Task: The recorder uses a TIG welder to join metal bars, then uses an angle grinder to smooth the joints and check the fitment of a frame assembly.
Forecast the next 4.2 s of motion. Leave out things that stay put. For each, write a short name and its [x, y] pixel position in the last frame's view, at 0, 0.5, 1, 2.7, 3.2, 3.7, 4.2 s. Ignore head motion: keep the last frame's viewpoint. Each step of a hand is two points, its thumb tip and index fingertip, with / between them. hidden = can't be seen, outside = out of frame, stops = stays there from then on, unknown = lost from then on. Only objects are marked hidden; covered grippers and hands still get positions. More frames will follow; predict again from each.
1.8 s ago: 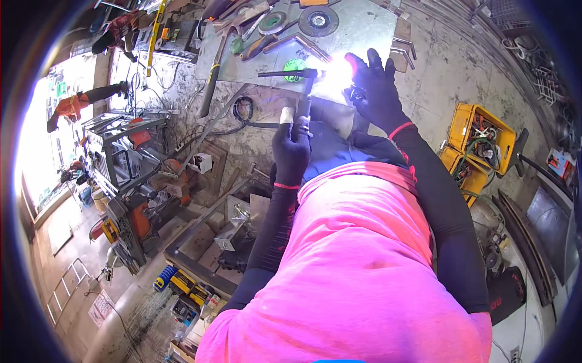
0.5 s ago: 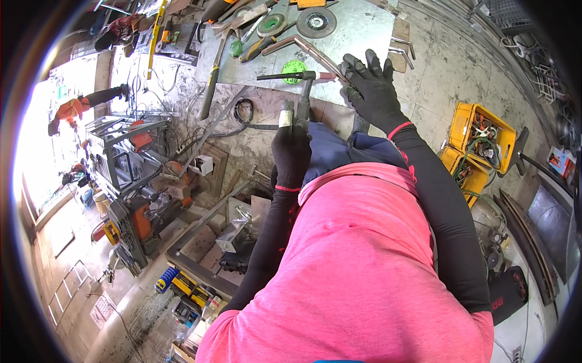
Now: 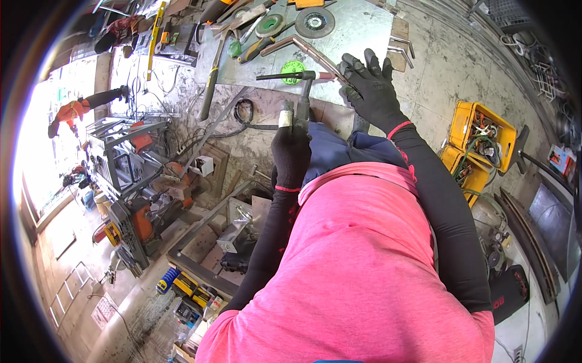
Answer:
left hand: [303, 137]/[301, 138] [305, 134]/[302, 135] [304, 137]/[302, 136] [300, 125]/[301, 131] [301, 137]/[300, 137] [302, 136]/[301, 138] [302, 130]/[300, 134]

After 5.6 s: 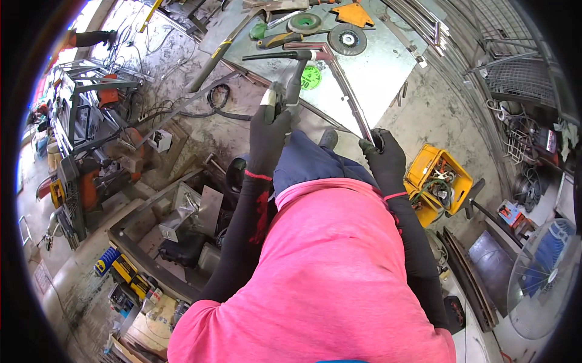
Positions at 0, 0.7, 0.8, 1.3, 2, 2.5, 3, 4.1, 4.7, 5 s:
TIG welding torch: [296, 80] [285, 90] [296, 90] [311, 88] [311, 89] [310, 92] [317, 95] [312, 89] [316, 90] [299, 81]
left hand: [288, 111]/[284, 95] [271, 125]/[275, 125] [280, 125]/[285, 125] [291, 128]/[288, 117] [289, 118]/[285, 125] [292, 124]/[287, 129] [299, 128]/[294, 130] [291, 122]/[284, 121] [297, 119]/[293, 109] [287, 116]/[284, 97]
right hand: [362, 142]/[373, 136] [370, 135]/[367, 137] [373, 134]/[367, 138] [375, 136]/[365, 137] [365, 132]/[360, 133] [364, 133]/[360, 133] [366, 132]/[361, 133] stops

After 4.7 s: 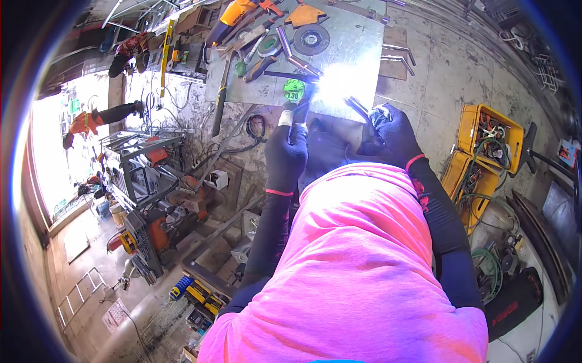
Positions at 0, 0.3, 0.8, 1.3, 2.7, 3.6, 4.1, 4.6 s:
TIG welding torch: [306, 97] [287, 96] [304, 100] [303, 98] [259, 104] [294, 103] [295, 107] [300, 100]
left hand: [299, 129]/[294, 121] [289, 130]/[283, 114] [299, 138]/[299, 139] [299, 132]/[295, 135] [266, 132]/[263, 124] [298, 146]/[289, 145] [304, 150]/[291, 150] [295, 133]/[295, 131]

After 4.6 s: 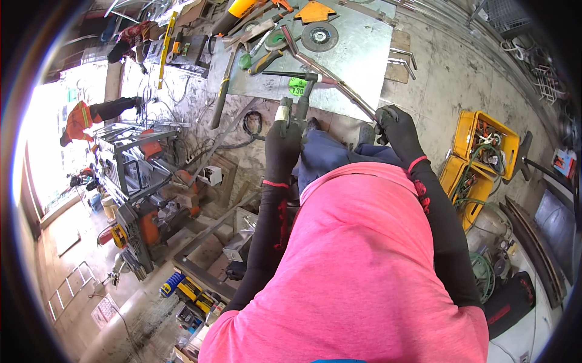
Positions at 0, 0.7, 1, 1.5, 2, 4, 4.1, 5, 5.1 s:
TIG welding torch: [306, 95] [307, 91] [306, 90] [307, 92] [309, 94] [308, 93] [308, 93] [281, 89] [266, 85]
left hand: [298, 128]/[298, 126] [298, 122]/[295, 124] [296, 118]/[293, 115] [299, 125]/[294, 126] [301, 122]/[296, 112] [300, 126]/[297, 129] [299, 126]/[297, 129] [285, 116]/[276, 101] [269, 107]/[269, 100]

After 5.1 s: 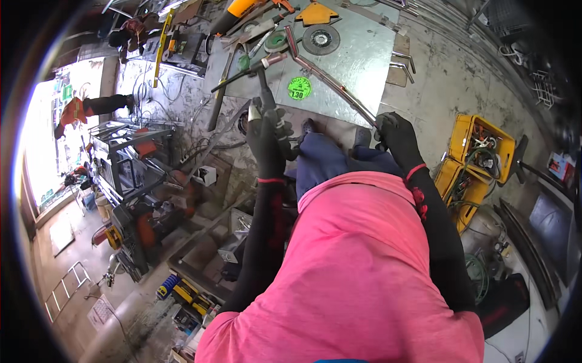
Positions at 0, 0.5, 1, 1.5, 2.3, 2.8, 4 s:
TIG welding torch: [265, 88] [273, 76] [275, 83] [280, 80] [249, 110] [260, 97] [272, 96]
left hand: [267, 111]/[267, 104] [269, 94]/[280, 95] [269, 97]/[279, 95] [274, 97]/[278, 91] [217, 125]/[221, 116] [255, 110]/[255, 109] [261, 109]/[260, 107]
right hand: [383, 120]/[377, 123] [385, 128]/[382, 127] [381, 136]/[389, 131] [379, 126]/[393, 115] [249, 94]/[254, 108] [265, 83]/[261, 102] [271, 93]/[275, 94]

